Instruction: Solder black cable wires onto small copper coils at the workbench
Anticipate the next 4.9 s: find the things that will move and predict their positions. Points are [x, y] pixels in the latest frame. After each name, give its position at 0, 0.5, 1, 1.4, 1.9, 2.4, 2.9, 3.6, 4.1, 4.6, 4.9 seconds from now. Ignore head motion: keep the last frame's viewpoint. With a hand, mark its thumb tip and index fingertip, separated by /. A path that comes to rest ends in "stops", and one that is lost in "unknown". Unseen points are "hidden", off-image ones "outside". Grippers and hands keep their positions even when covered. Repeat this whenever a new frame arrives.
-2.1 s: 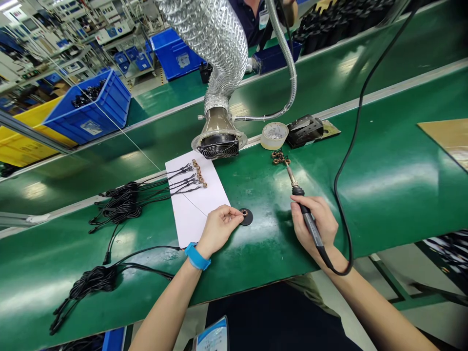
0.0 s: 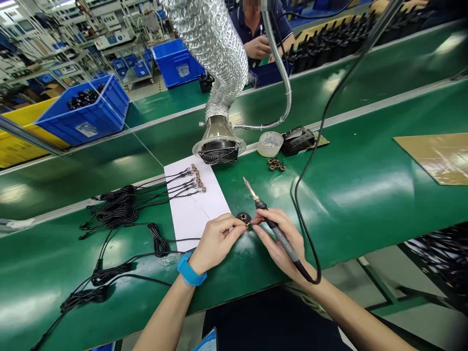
soldering iron: [273, 225] [267, 225] [257, 227] [258, 222] [264, 224] [292, 226] [292, 235] [295, 232] [282, 226] [256, 215] [250, 216]
thin silver solder wire: [155, 158] [151, 148] [149, 144] [154, 136] [155, 149] [156, 149] [157, 149] [157, 149] [157, 149] [156, 147] [157, 145]
left hand: [245, 227]/[248, 232] [246, 224]/[243, 228] [238, 219]/[237, 220] [241, 227]/[241, 229] [246, 225]/[244, 231] [236, 213]/[237, 216] stops
right hand: [258, 227]/[257, 212] [250, 224]/[255, 212] [240, 226]/[245, 215] [244, 222]/[243, 210] [249, 225]/[248, 215] [279, 219]/[275, 218] [275, 226]/[269, 226] [282, 222]/[274, 224] [269, 219]/[264, 215] [246, 213]/[241, 199] [244, 213]/[236, 201]

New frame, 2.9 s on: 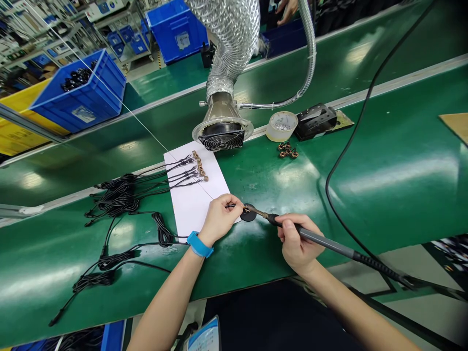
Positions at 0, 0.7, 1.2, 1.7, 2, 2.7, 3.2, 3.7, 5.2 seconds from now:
soldering iron: [303, 232] [307, 229] [292, 222] [263, 208] [255, 209] [284, 217] [302, 234] [303, 235] [258, 215]
right hand: [284, 221]/[277, 220] [293, 217]/[282, 218] [277, 213]/[271, 208] [251, 206]/[246, 191] [249, 206]/[240, 193] [269, 211]/[266, 201] [282, 224]/[274, 222] [284, 224]/[277, 222] [250, 212]/[242, 200]

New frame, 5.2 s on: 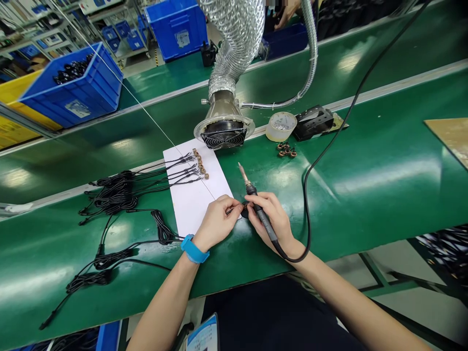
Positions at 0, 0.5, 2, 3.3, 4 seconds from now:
soldering iron: [260, 212] [260, 214] [301, 243] [305, 245] [307, 244]
thin silver solder wire: [155, 122] [151, 128] [150, 130] stops
right hand: [252, 209]/[245, 196] [251, 211]/[245, 199] [283, 232]/[276, 230] [288, 232]/[279, 230] [290, 233]/[281, 230]

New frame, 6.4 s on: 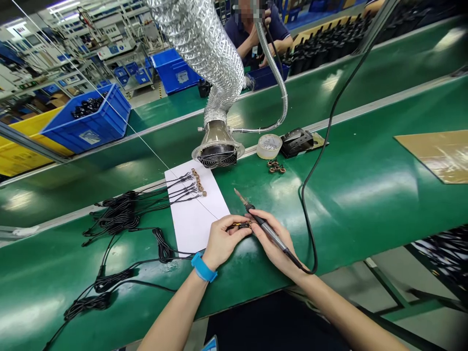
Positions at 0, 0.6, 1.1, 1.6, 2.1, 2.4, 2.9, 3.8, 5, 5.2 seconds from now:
soldering iron: [263, 225] [273, 230] [270, 233] [273, 231] [272, 233] [272, 233] [275, 230] hidden [310, 207] [313, 206]
bundled black cable: [163, 246] [163, 246] [163, 247] [163, 246] [163, 246] [163, 246] [161, 248] [159, 245] [124, 234] [124, 234]
thin silver solder wire: [151, 150] [149, 155] [150, 153] [151, 152] [151, 151] [153, 151] [146, 149] [129, 170] [176, 139] [175, 135]
left hand: [251, 229]/[249, 222] [251, 229]/[252, 235] [249, 226]/[248, 239] [247, 227]/[248, 238] [250, 233]/[246, 234] [255, 233]/[251, 232] [241, 219]/[245, 230] [142, 249]/[149, 241] [261, 182]/[261, 185] [270, 171]/[264, 166]
right hand: [254, 225]/[250, 213] [261, 227]/[261, 220] [259, 231]/[259, 224] [260, 228]/[260, 221] [259, 230]/[259, 224] [259, 231]/[260, 224] [263, 227]/[264, 221] unknown

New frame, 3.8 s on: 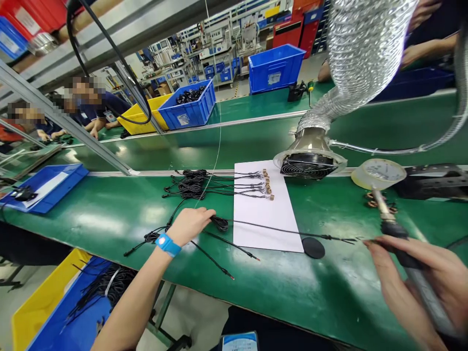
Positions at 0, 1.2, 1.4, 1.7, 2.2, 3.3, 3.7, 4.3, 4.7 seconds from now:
soldering iron: hidden [463, 277] outside outside outside [441, 274] [441, 273] [447, 277] [444, 274]
bundled black cable: [217, 222] [191, 201] stops
small copper coil: hidden hidden hidden [359, 199] [352, 224] [315, 244] stops
thin silver solder wire: [219, 151] [269, 135] [265, 131] [264, 138] [286, 136] [256, 146] [244, 149] [254, 145] [252, 149]
left hand: [209, 219]/[213, 215] [360, 211]/[356, 214] [374, 203]/[362, 194] [369, 203]/[371, 201] [361, 227]/[359, 226] [316, 244]/[313, 251] [315, 240]/[311, 248] [319, 235]/[317, 242] [320, 239]/[315, 245]

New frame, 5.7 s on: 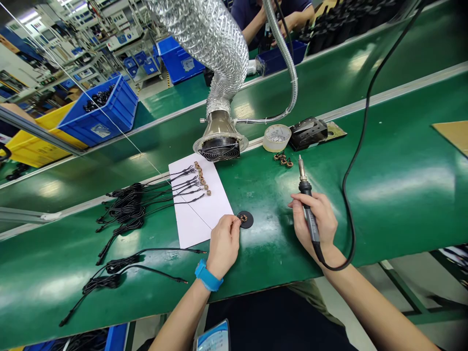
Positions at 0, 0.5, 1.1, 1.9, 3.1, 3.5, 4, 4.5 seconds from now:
soldering iron: [308, 207] [310, 208] [300, 215] [275, 238] [263, 233] stops
bundled black cable: [124, 262] [124, 262] [124, 262] [166, 249] stops
thin silver solder wire: [148, 161] [142, 177] [133, 182] [151, 148] [147, 145] [147, 147] [162, 136] [148, 152]
left hand: [238, 221]/[240, 228] [196, 231]/[204, 233] [165, 245]/[170, 241] [247, 241]/[249, 240] [241, 228]/[236, 231] [238, 228]/[240, 228] [242, 233]/[244, 237] [245, 234]/[242, 239]
right hand: [295, 203]/[292, 196] [295, 204]/[293, 197] [286, 210]/[282, 203] [255, 239]/[256, 231] [245, 230]/[248, 230] [244, 233]/[242, 223] [245, 232]/[243, 224] [249, 234]/[244, 228]

